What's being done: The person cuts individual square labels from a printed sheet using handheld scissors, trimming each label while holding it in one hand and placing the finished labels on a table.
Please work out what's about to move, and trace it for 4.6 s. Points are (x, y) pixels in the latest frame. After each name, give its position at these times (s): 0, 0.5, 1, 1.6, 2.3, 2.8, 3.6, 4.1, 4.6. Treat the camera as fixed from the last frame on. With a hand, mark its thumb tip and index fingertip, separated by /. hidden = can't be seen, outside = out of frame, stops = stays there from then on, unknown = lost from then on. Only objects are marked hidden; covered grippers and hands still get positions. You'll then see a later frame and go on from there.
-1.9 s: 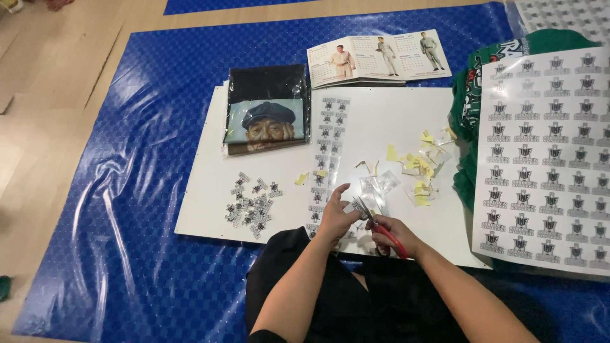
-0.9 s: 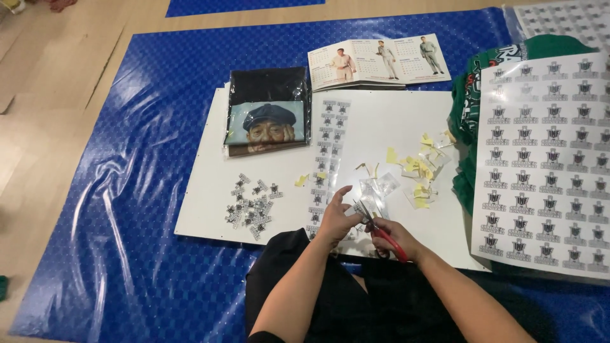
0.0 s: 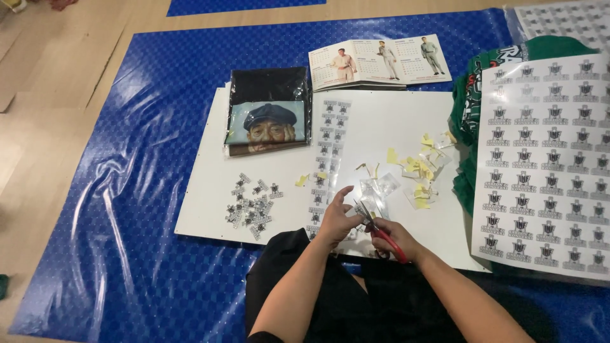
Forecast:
left hand: (363, 219)/(352, 188) (363, 219)/(353, 188) (363, 220)/(353, 189) (364, 221)/(354, 190) (361, 222)/(361, 208) (359, 217)/(362, 219) stops

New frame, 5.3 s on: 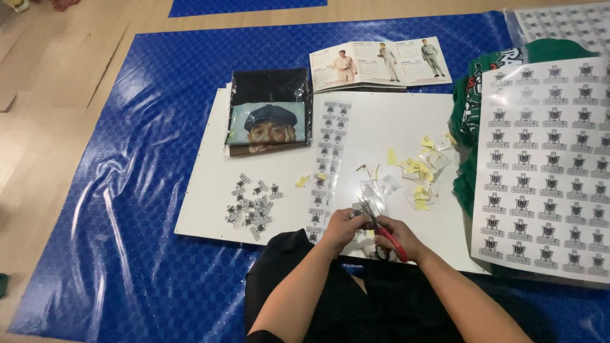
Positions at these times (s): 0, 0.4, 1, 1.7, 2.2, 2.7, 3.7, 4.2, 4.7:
small clear label with black logo: (360, 209) (359, 210) (358, 211) (358, 213) (359, 213) (358, 213) (363, 209) (362, 206) (341, 194)
left hand: (371, 218)/(369, 225) (369, 221)/(367, 227) (368, 219)/(369, 223) (367, 221)/(367, 225) (364, 222)/(363, 226) (364, 225)/(360, 230) (369, 218)/(370, 221) (369, 214)/(370, 216) (350, 204)/(350, 204)

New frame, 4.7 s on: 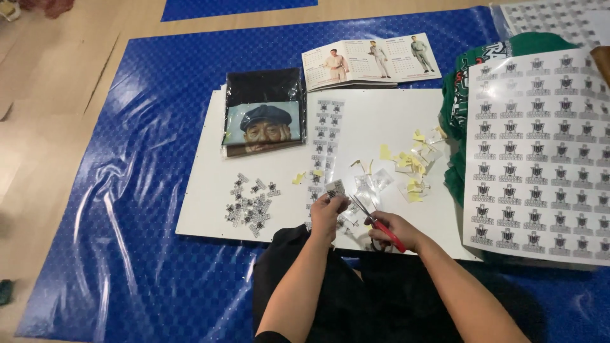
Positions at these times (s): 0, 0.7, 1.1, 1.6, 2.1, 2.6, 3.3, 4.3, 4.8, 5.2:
red-handled scissors: (375, 222) (380, 193) (382, 181) (380, 176) (379, 169) (377, 166) (373, 197) (372, 192) (371, 190) (372, 186)
small clear label with black logo: (335, 190) (359, 197) (361, 185) (363, 173) (364, 165) (360, 167) (349, 160) (358, 165) stops
left hand: (344, 198)/(343, 198) (359, 210)/(355, 198) (358, 195)/(359, 197) (347, 181)/(350, 184) (353, 174)/(355, 178) (357, 177)/(357, 181) (347, 171)/(349, 173) (359, 175)/(359, 181) stops
right hand: (370, 234)/(368, 226) (368, 204)/(374, 191) (370, 188)/(377, 176) (366, 183)/(374, 171) (367, 172)/(374, 163) (364, 173)/(371, 162) (368, 203)/(364, 204) (364, 193)/(360, 196) (365, 189)/(359, 194) (369, 187)/(361, 191)

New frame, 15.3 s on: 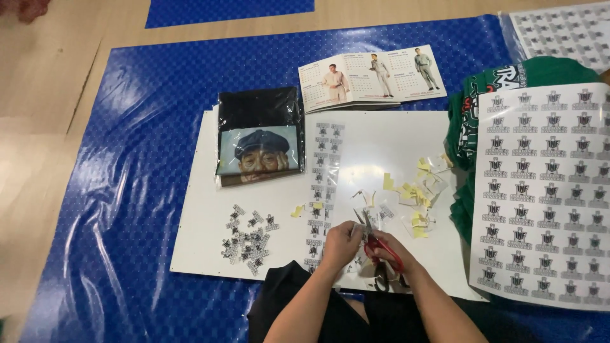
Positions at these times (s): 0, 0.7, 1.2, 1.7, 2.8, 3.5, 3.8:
right hand: (370, 253)/(364, 245) (373, 252)/(365, 244) (367, 252)/(361, 234) (368, 250)/(362, 232) (367, 248)/(364, 242) stops

